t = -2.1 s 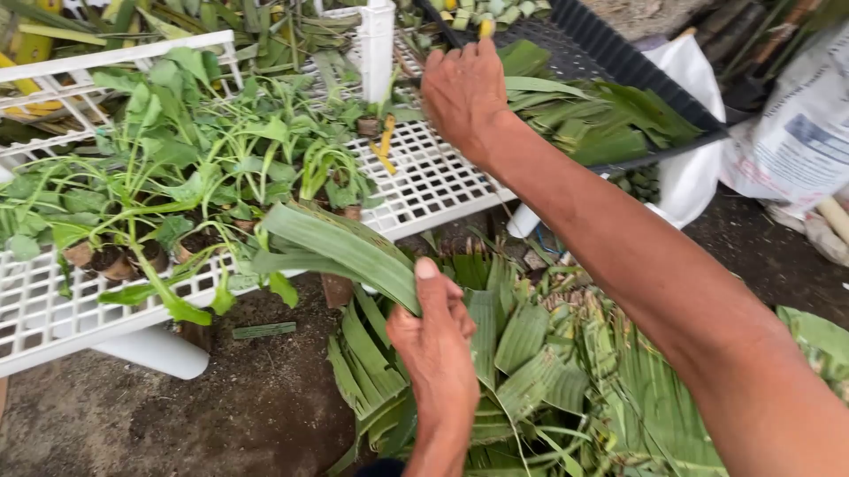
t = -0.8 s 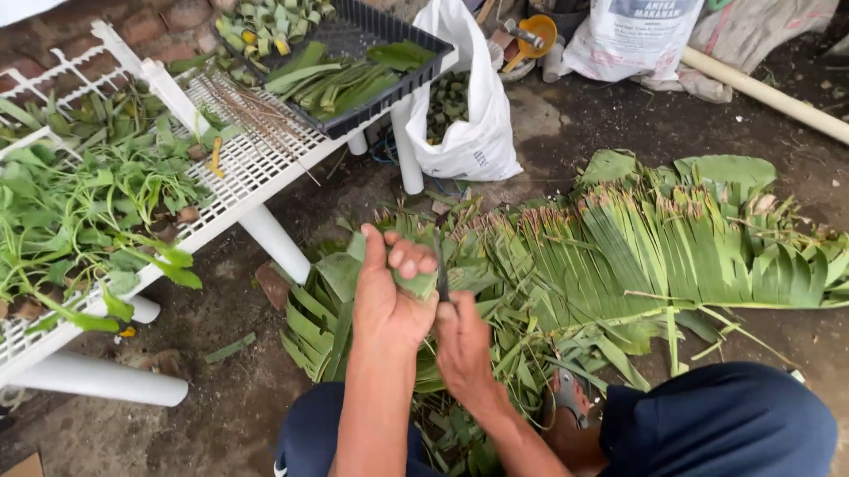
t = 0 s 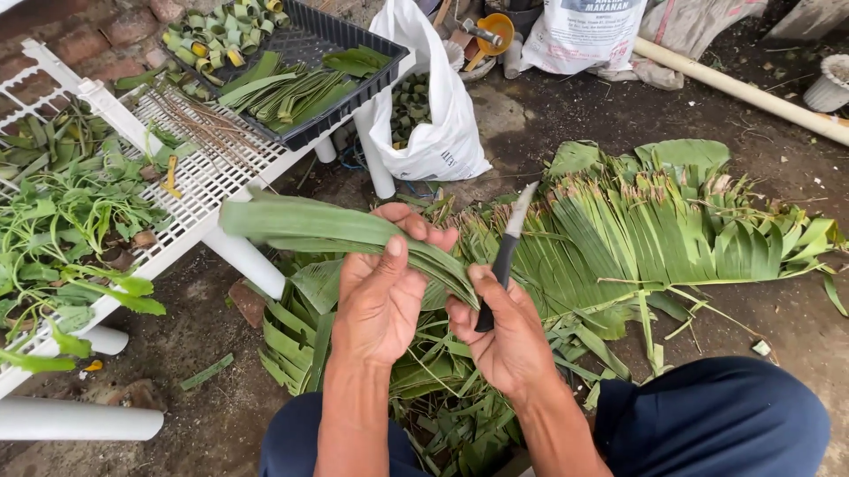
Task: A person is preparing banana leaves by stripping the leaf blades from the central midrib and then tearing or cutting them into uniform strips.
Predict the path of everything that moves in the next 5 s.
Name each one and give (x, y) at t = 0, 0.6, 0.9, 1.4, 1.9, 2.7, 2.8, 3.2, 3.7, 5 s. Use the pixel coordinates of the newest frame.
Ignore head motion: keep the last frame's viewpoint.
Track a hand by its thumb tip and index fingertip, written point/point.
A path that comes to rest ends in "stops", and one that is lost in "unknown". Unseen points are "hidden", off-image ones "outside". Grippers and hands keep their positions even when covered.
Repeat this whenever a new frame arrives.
bundle of banana leaf strips: (352, 233) (361, 239) (357, 242) (364, 241) (384, 248) (377, 250) (375, 249) (381, 250) (389, 253) (389, 255)
black-handled knife: (505, 252) (557, 298) (551, 295) (561, 288) (569, 291) (486, 287) (505, 297) (492, 286) (463, 276) (465, 279)
left hand: (399, 243)/(405, 210) (395, 233)/(397, 210) (385, 234)/(390, 212) (380, 232)/(388, 214) (396, 237)/(397, 212) (400, 237)/(402, 214) (393, 236)/(399, 215) (394, 234)/(404, 217) (398, 238)/(411, 223) (414, 243)/(426, 232)
right hand: (478, 278)/(477, 278) (469, 301)/(512, 315) (470, 303)/(507, 315) (461, 319)/(509, 304) (567, 307)/(517, 312) (472, 306)/(455, 317) (491, 313)/(469, 314) (484, 307)/(462, 317) (452, 305)/(438, 310) (455, 304)/(446, 297)

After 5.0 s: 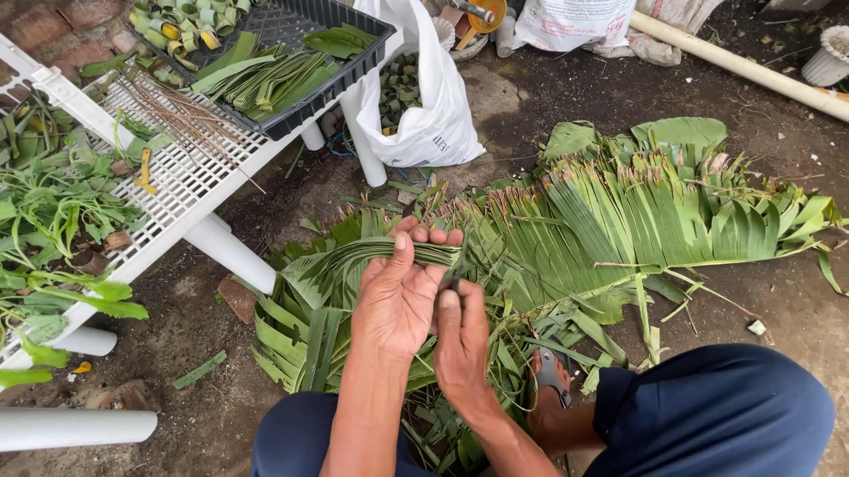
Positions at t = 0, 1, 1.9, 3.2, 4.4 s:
bundle of banana leaf strips: (375, 252) (378, 240) (383, 243) (393, 237) (481, 264)
black-handled knife: (456, 273) (489, 265) (479, 311) (477, 288) (512, 259)
left hand: (401, 239)/(413, 226) (438, 270)/(440, 233) (441, 269)/(447, 231) (405, 246)/(421, 239) (476, 309)/(493, 302)
right hand: (447, 299)/(437, 292) (472, 293)/(464, 297) (483, 301)/(476, 309) (446, 319)/(445, 323) (502, 266)/(494, 275)

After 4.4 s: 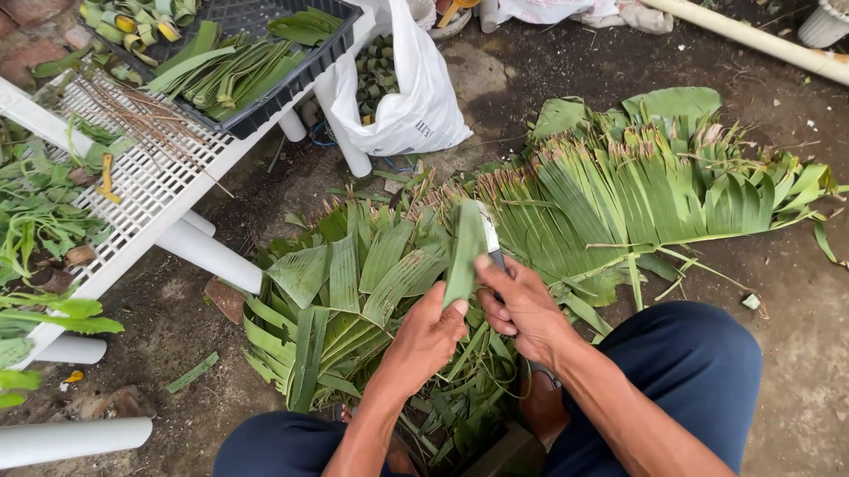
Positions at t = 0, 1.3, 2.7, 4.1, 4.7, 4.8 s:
bundle of banana leaf strips: (463, 258) (458, 257) (452, 267) (443, 335) (451, 341) (452, 343)
black-handled knife: (495, 252) (484, 282) (480, 281) (465, 291) (481, 300) (483, 301)
left hand: (457, 304)/(475, 296) (447, 292)/(445, 272) (404, 255)/(452, 278) (448, 289)/(448, 305) (459, 321)/(463, 327) (462, 323)/(465, 330)
right hand: (484, 260)/(477, 268) (493, 273)/(463, 258) (487, 283)/(465, 266) (484, 296)/(439, 269) (482, 313)/(463, 271) (484, 313)/(461, 269)

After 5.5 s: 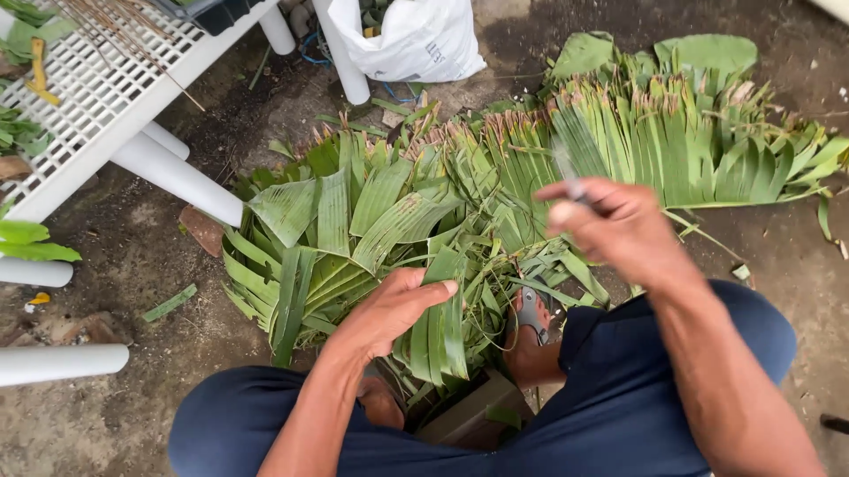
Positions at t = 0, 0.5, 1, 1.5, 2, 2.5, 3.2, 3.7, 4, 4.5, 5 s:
bundle of banana leaf strips: (438, 318) (448, 333) (442, 352) (394, 233) (367, 183) (363, 171) (365, 150) outside outside outside outside
black-handled knife: (576, 189) (501, 263) (502, 234) (558, 198) (569, 178) (553, 172) (533, 170) (557, 172) (557, 172) (475, 188) (115, 96)
left hand: (457, 293)/(456, 290) (464, 312)/(454, 319) (456, 323)/(450, 332) (361, 198)/(383, 193) (324, 157)/(347, 145) (332, 143)/(352, 135) (339, 112)/(360, 107) outside outside (28, 159)/(37, 146) outside
right hand: (557, 211)/(543, 189) (495, 288)/(478, 277) (499, 235)/(514, 252) (529, 216)/(528, 220) (544, 172)/(527, 180) (549, 156)/(509, 172) (537, 149)/(502, 157) (550, 148)/(516, 156) (554, 148)/(539, 133) (478, 208)/(456, 190) (100, 134)/(100, 91)

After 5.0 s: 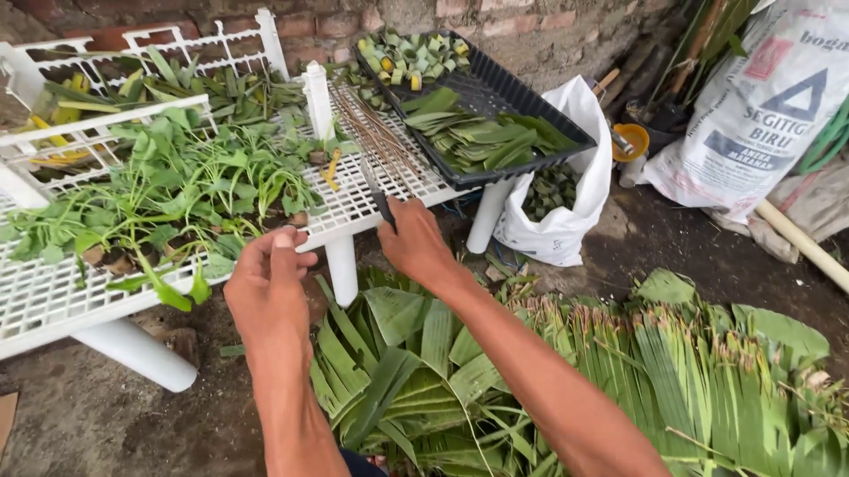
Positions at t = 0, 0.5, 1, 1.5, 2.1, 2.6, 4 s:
black-handled knife: (379, 196) (356, 172) stops
split banana leaf piece with brown spots: (451, 355) (451, 355) (451, 355) (451, 355) (470, 381) (511, 381) (515, 380)
left hand: (284, 243)/(294, 232) (281, 236)/(292, 237) (396, 307)/(393, 315) (417, 329)/(395, 318) (409, 382)/(392, 374) (455, 349)/(436, 305) (508, 406)/(504, 393)
right hand: (387, 222)/(393, 197) (414, 348)/(402, 309) (591, 476)/(580, 450) (507, 473)/(509, 444) (541, 476)/(529, 473) (638, 452)/(618, 428) outside

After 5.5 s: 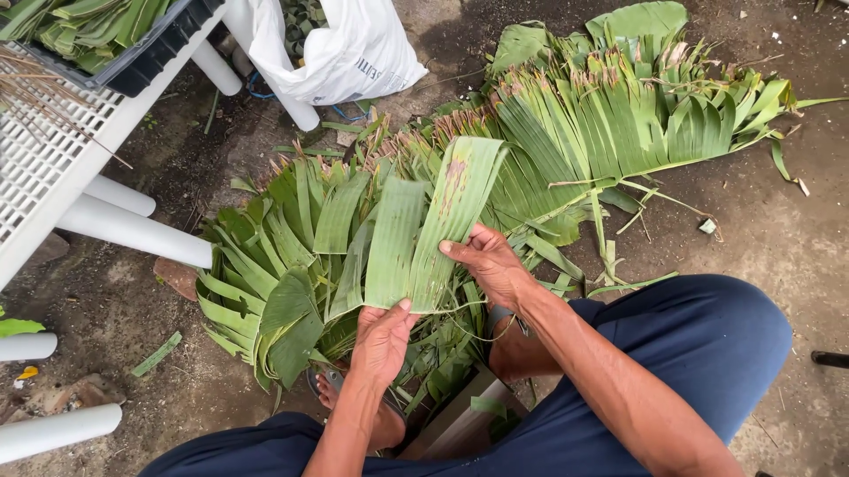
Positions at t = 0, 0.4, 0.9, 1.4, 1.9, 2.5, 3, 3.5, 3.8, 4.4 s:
split banana leaf piece with brown spots: (422, 236) (413, 238) (414, 239) (411, 236) (410, 236) (412, 235) (410, 237) (411, 236) (412, 237) (405, 231)
left hand: (410, 304)/(397, 283) (401, 305)/(389, 289) (402, 305)/(388, 289) (400, 298)/(381, 296) (400, 297)/(382, 286) (398, 297)/(381, 282) (398, 294)/(382, 275) (398, 295)/(382, 273) (401, 295)/(385, 276) (392, 289)/(376, 266)
right hand: (444, 251)/(442, 229) (443, 250)/(438, 229) (513, 191)/(455, 206) (513, 192)/(458, 207) (482, 215)/(465, 203) (536, 187)/(459, 205) (527, 190)/(467, 206) (518, 190)/(465, 206) (520, 189)/(468, 203) (484, 198)/(460, 210)

